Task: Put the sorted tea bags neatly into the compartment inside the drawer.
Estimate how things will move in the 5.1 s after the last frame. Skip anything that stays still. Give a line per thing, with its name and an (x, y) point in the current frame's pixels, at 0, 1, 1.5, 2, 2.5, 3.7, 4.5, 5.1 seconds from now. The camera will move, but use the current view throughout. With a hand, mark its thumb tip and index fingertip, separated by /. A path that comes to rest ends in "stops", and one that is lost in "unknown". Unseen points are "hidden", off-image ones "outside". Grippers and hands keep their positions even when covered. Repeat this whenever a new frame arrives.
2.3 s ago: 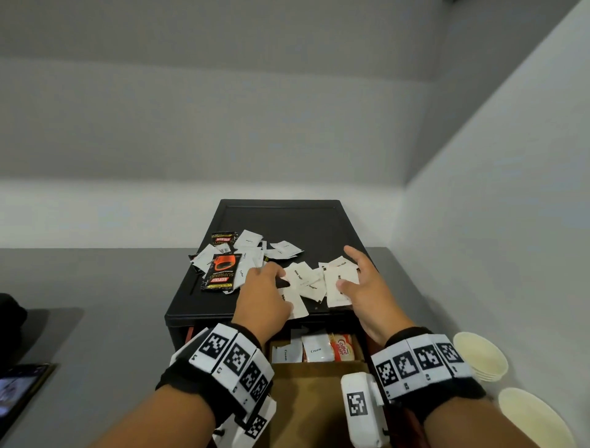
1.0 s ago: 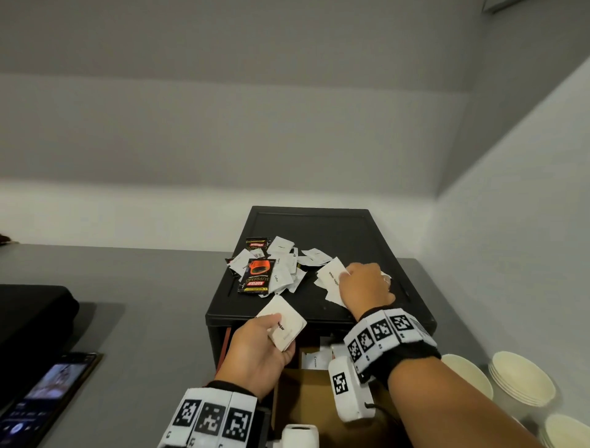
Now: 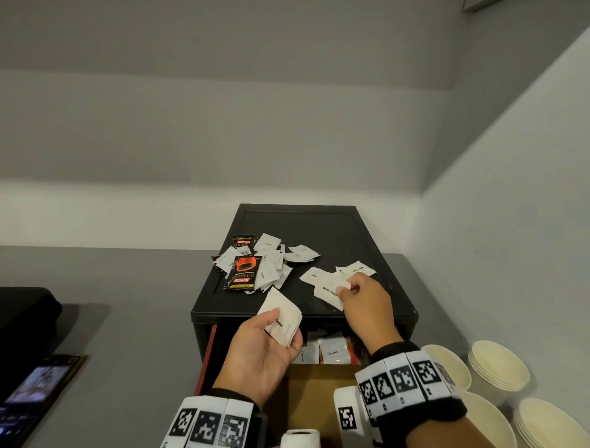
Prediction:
left hand: (285, 308)/(290, 303) (275, 311)/(281, 304) (268, 305)/(278, 293) (268, 304)/(280, 297) (284, 310)/(290, 298) (281, 314)/(289, 304) (275, 308)/(281, 298) (289, 313)/(294, 304)
right hand: (339, 283)/(339, 287) (325, 272)/(327, 266) (300, 304)/(286, 300) (343, 284)/(327, 277) (301, 294)/(286, 290) (328, 278)/(325, 282) (367, 289)/(347, 263) (342, 292)/(338, 290)

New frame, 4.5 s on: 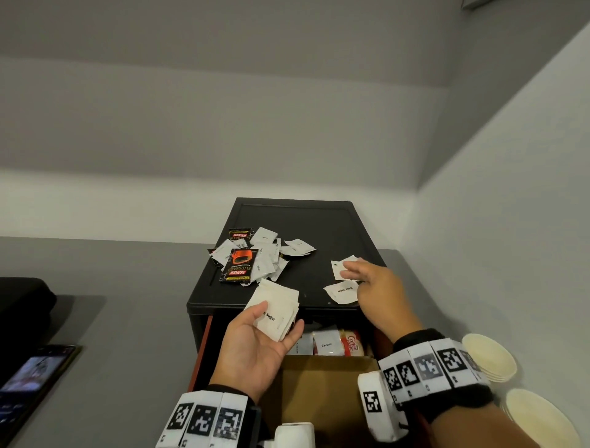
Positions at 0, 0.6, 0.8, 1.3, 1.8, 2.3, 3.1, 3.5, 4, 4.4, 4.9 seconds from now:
stack of white sugar packets: (274, 309) (284, 312) (281, 310) (284, 311) (275, 309) (273, 308) (274, 313) (273, 315) (291, 326) (286, 331) (323, 358)
small bunch of white sugar packets: (346, 268) (346, 268) (346, 268) (346, 268) (338, 264) (335, 267) (320, 278) (333, 273) (335, 310) (351, 323) (349, 369)
white sugar packet: (341, 292) (333, 287) (333, 287) (321, 283) hidden hidden hidden hidden hidden hidden hidden
left hand: (271, 300)/(277, 290) (285, 305)/(289, 296) (282, 303)/(286, 291) (286, 304)/(293, 294) (277, 300)/(282, 293) (274, 300)/(278, 292) (276, 305)/(281, 295) (273, 304)/(280, 296) (293, 317)/(304, 304) (287, 318)/(296, 309) (321, 345)/(338, 333)
right hand: (361, 283)/(343, 257) (337, 286)/(333, 284) (338, 272)/(336, 271) (330, 289)/(328, 294) (320, 265)/(335, 255) (325, 278)/(330, 283) (310, 288)/(322, 265) (341, 267)/(339, 262) (332, 311)/(330, 299) (355, 324)/(354, 307) (343, 324)/(334, 325)

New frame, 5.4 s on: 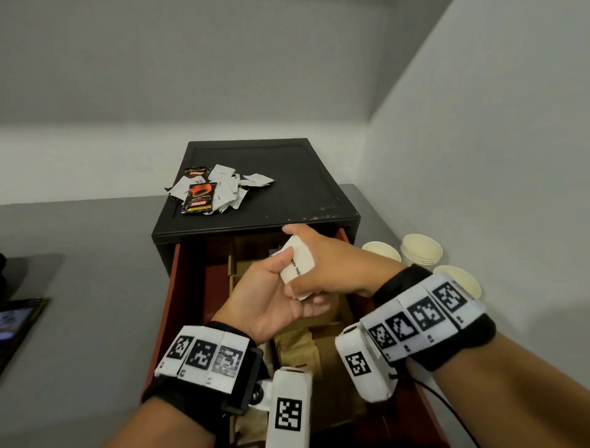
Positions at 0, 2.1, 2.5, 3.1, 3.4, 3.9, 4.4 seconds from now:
stack of white sugar packets: (297, 264) hidden hidden (349, 375) (346, 373) (355, 383) (349, 382)
right hand: (286, 291)/(280, 228) (386, 350)/(376, 312) (391, 353)/(374, 318) (391, 354)/(375, 318) (391, 351)/(374, 320) (392, 351)/(387, 331) (390, 351)/(387, 335)

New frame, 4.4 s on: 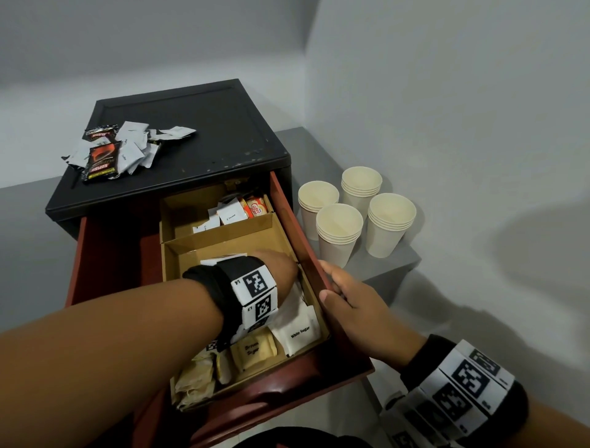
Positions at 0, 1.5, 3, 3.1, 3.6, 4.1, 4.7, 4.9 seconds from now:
stack of white sugar packets: (294, 322) (291, 315) (293, 320) (295, 322) (307, 310) (290, 310) stops
left hand: (277, 293)/(282, 282) (268, 300)/(265, 297) (293, 299)/(294, 296) (301, 313)/(304, 304) (299, 307)/(294, 275) (273, 273)/(265, 274) (286, 292)/(269, 307) (273, 271)/(271, 299)

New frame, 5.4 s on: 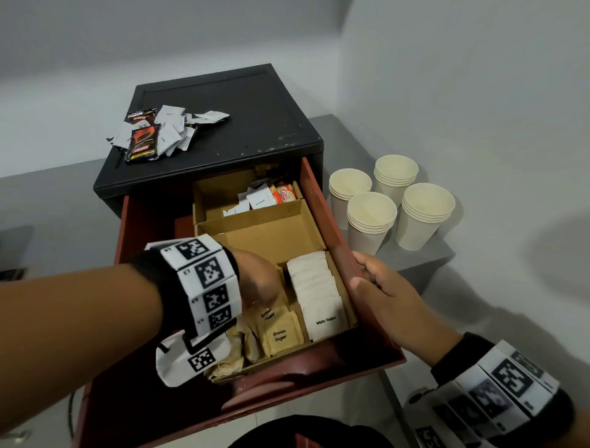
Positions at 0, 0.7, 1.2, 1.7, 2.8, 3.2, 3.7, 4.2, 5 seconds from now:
left hand: (271, 302)/(272, 308) (269, 307)/(265, 305) (266, 295)/(267, 298) (267, 264)/(267, 264) (280, 306)/(281, 301) (279, 323)/(281, 310) (267, 299)/(271, 284) (269, 306)/(275, 297) (275, 303)/(270, 296)
right hand: (350, 275)/(335, 249) (349, 274)/(339, 252) (351, 274)/(340, 253) (351, 274)/(338, 249) (344, 224)/(331, 201) (293, 243)/(289, 246) (281, 291)/(282, 285) (288, 290)/(287, 284) (276, 252)/(278, 253)

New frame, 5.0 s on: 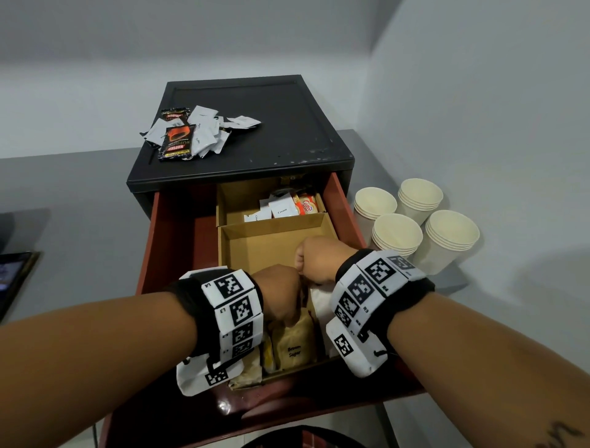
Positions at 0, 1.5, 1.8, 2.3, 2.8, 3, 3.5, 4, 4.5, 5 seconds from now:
bunch of white and orange creamer sachets: (283, 207) (283, 207) (283, 207) (283, 207) (283, 207) (283, 207) (283, 207) (283, 207) (271, 213) (279, 213)
left hand: (295, 315)/(289, 306) (269, 290)/(275, 289) (270, 305)/(261, 303) (276, 296)/(265, 299) (263, 266)/(259, 269) (259, 243)/(262, 239) (244, 243)/(240, 245) (243, 247)/(230, 245) (247, 214)/(241, 198) (238, 210)/(237, 202)
right hand: (299, 263)/(299, 264) (296, 283)/(298, 279) (294, 273)/(300, 271) (299, 276)/(301, 278) (297, 278)/(296, 273) (296, 257)/(295, 260) (301, 269)/(306, 276) (294, 251)/(293, 253) (265, 225)/(287, 201) (299, 197)/(298, 200)

